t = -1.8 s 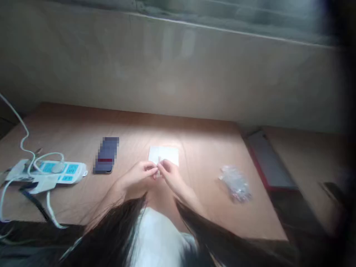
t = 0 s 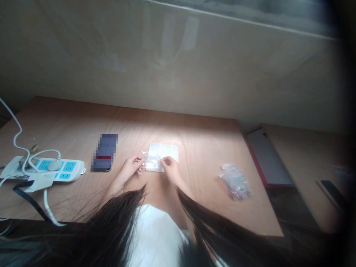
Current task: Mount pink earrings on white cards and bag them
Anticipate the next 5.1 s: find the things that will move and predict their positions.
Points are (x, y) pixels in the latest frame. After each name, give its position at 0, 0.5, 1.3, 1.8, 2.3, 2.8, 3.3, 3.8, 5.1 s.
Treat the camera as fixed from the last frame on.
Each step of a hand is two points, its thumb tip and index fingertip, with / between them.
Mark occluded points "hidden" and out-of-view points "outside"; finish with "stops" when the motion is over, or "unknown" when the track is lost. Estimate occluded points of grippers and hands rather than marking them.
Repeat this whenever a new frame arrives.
small clear plastic bag: (152, 160) (153, 159) (155, 157) (158, 155) (159, 155) (159, 155) (158, 155) (159, 155) (161, 167)
left hand: (145, 160)/(144, 162) (146, 159)/(144, 161) (152, 157)/(149, 158) (155, 156)/(151, 162) (160, 157)/(158, 160) (159, 157)/(159, 158) (160, 156)/(158, 155) (161, 156)/(158, 158) (158, 153)/(156, 156)
right hand: (162, 160)/(162, 161) (162, 160)/(162, 162) (163, 159)/(162, 161) (163, 158)/(163, 160) (163, 158)/(163, 160) (163, 158)/(162, 160) (163, 157)/(162, 159) (164, 156)/(164, 158) (165, 157)/(164, 154)

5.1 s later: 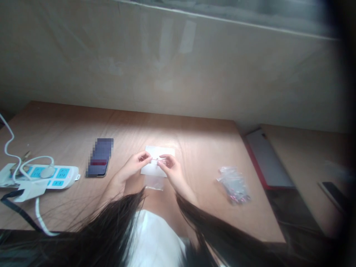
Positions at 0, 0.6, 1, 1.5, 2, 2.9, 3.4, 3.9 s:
small clear plastic bag: (154, 174) (154, 172) (154, 178) (174, 156) (186, 143) stops
small clear plastic bag: hidden hidden hidden hidden hidden (167, 176) (161, 169) (172, 170)
left hand: (153, 158)/(151, 161) (154, 162)/(152, 167) (156, 165)/(156, 170) (150, 158)/(152, 159) (146, 169)/(149, 161) (162, 168)/(167, 166) (154, 166)/(156, 167) unknown
right hand: (160, 162)/(160, 159) (161, 164)/(161, 167) (161, 164)/(160, 168) (178, 153)/(178, 153) (219, 172)/(231, 171) (179, 176)/(174, 173) (170, 170)/(166, 165) (181, 170)/(180, 165)

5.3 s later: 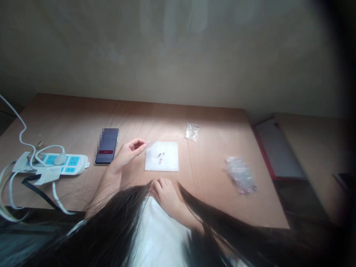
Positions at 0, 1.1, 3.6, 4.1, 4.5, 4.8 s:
small clear plastic bag: (151, 144) (156, 152) hidden hidden (141, 188) (163, 177)
left hand: (147, 145)/(147, 145) (156, 149)/(154, 150) (135, 154)/(135, 154) (105, 184)/(106, 184) (106, 185)/(106, 185) unknown
right hand: (153, 189)/(154, 188) (161, 147)/(160, 151) (136, 177)/(137, 172) (136, 180)/(136, 175) (143, 177)/(142, 173) (163, 167)/(164, 164)

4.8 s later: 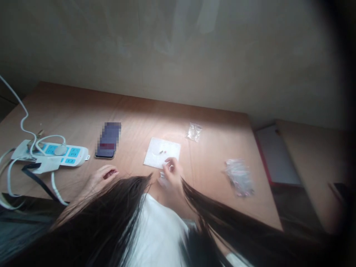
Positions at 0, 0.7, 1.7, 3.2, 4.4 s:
small clear plastic bag: (164, 175) (170, 169) (172, 167) (172, 155) (173, 149)
right hand: (165, 165)/(165, 162) (171, 155)/(172, 152) (173, 154)/(173, 155) (173, 149)/(172, 156) (170, 152)/(168, 150)

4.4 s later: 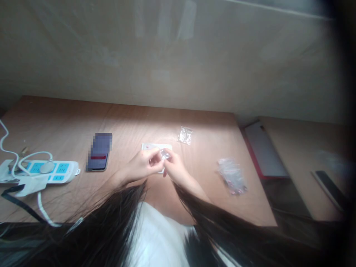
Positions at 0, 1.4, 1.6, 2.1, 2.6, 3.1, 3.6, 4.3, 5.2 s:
small clear plastic bag: (163, 156) (143, 159) (143, 158) (147, 158) (149, 159) stops
left hand: (162, 162)/(158, 164) (137, 158)/(133, 161) (136, 155)/(134, 159) (141, 155)/(137, 154) (147, 156)/(146, 153) (149, 155)/(145, 155) (151, 156)/(150, 155) (152, 156)/(149, 156) (152, 155)/(147, 156)
right hand: (161, 159)/(158, 157) (151, 160)/(153, 163) (151, 159)/(155, 163) (152, 158)/(155, 161) stops

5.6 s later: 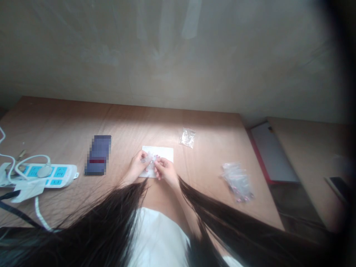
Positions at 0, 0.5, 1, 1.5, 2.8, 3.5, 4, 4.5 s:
small clear plastic bag: (150, 161) (149, 160) (160, 154) (157, 175) (159, 174) (188, 139) stops
small clear plastic bag: hidden hidden hidden hidden hidden hidden (232, 172) (213, 163)
left hand: (151, 159)/(147, 159) (151, 160)/(147, 155) (134, 153)/(138, 153) (157, 159)/(155, 160) (155, 162)/(155, 166) (144, 154)/(146, 157) (143, 156)/(143, 158) (150, 156)/(151, 157)
right hand: (155, 161)/(156, 165) (156, 161)/(156, 164) (169, 159)/(169, 161) (166, 163)/(165, 159) (163, 162)/(166, 166) (202, 141)/(209, 142) (236, 173)/(236, 175) (220, 165)/(220, 164)

